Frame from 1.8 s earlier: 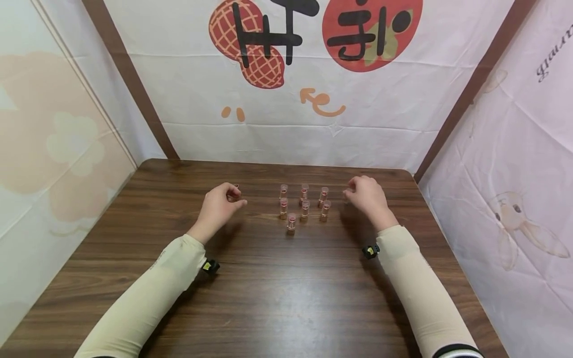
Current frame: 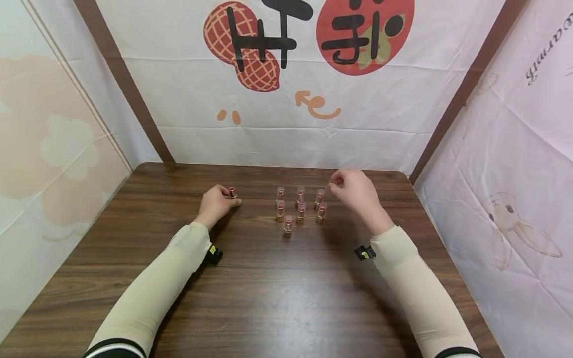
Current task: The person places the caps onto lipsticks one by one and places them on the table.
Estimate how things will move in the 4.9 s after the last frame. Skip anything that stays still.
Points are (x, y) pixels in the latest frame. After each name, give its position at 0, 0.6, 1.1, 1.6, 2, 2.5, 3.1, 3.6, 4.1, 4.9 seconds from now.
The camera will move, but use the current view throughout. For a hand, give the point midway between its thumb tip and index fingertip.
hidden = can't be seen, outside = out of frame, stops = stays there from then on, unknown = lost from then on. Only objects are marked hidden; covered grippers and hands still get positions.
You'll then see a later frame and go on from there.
red lipstick with gold base: (232, 193) (232, 193) (251, 198) (276, 210) (287, 218) (292, 222) (292, 222) (295, 224) (299, 225) (308, 227)
clear plastic lipstick cap: (333, 186) (315, 193) (308, 195) (302, 197) (297, 200) (294, 207) (294, 215) (296, 216) (300, 217) (309, 219)
left hand: (224, 199) (225, 200) (243, 201) (268, 215) (277, 224) (281, 228) (282, 228) (284, 226) (288, 227) (275, 231)
right hand: (320, 183) (308, 188) (300, 191) (295, 191) (289, 196) (285, 205) (285, 213) (286, 213) (290, 214) (298, 217)

